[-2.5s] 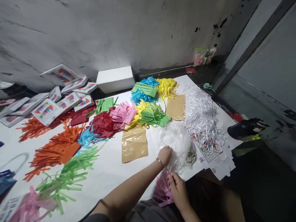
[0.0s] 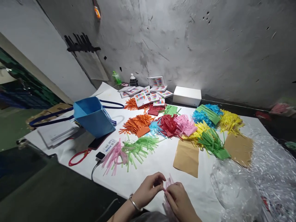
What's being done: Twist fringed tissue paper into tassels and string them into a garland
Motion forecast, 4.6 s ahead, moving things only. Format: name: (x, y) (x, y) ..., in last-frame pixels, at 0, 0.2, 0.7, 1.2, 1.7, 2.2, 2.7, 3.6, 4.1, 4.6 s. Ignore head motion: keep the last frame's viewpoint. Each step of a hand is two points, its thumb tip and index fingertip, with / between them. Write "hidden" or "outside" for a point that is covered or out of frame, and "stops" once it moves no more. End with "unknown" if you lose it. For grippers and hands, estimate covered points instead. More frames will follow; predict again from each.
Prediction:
pink tissue tassel: (169, 192) (156, 175) (129, 157) stops
yellow fringed tissue stack: (197, 134) (197, 134) (197, 134) (202, 133) (202, 132) (187, 154) (183, 169) (182, 171) (192, 174) (199, 175)
green fringed tissue stack: (213, 144) (213, 144) (213, 144) (226, 145) stops
left hand: (165, 187)/(166, 182) (137, 159)/(140, 160) (172, 151)/(173, 149) (200, 141)/(204, 139) (200, 127)/(202, 128) (178, 141)/(177, 138) (168, 159)/(168, 156) (183, 170)/(180, 177) (190, 166)/(195, 173) unknown
right hand: (166, 191)/(167, 198) (171, 176)/(169, 173) (196, 139)/(197, 134) (218, 144)/(226, 143) (214, 144)/(213, 141) (203, 147)/(199, 147) (196, 162)/(196, 168) (264, 207)/(259, 203) (263, 216)/(258, 216) (201, 184)/(197, 181)

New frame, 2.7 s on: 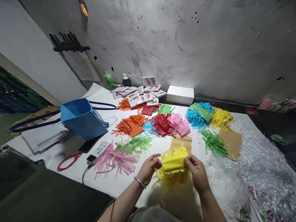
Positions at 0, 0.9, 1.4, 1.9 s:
yellow fringed tissue stack: (174, 166) (175, 169) (184, 171) (190, 172)
left hand: (159, 158)/(160, 155) (173, 168)/(171, 175) (179, 163)/(185, 170) unknown
right hand: (184, 159)/(185, 164) (248, 197)/(244, 194) (249, 205)/(244, 206) (190, 180)/(186, 177)

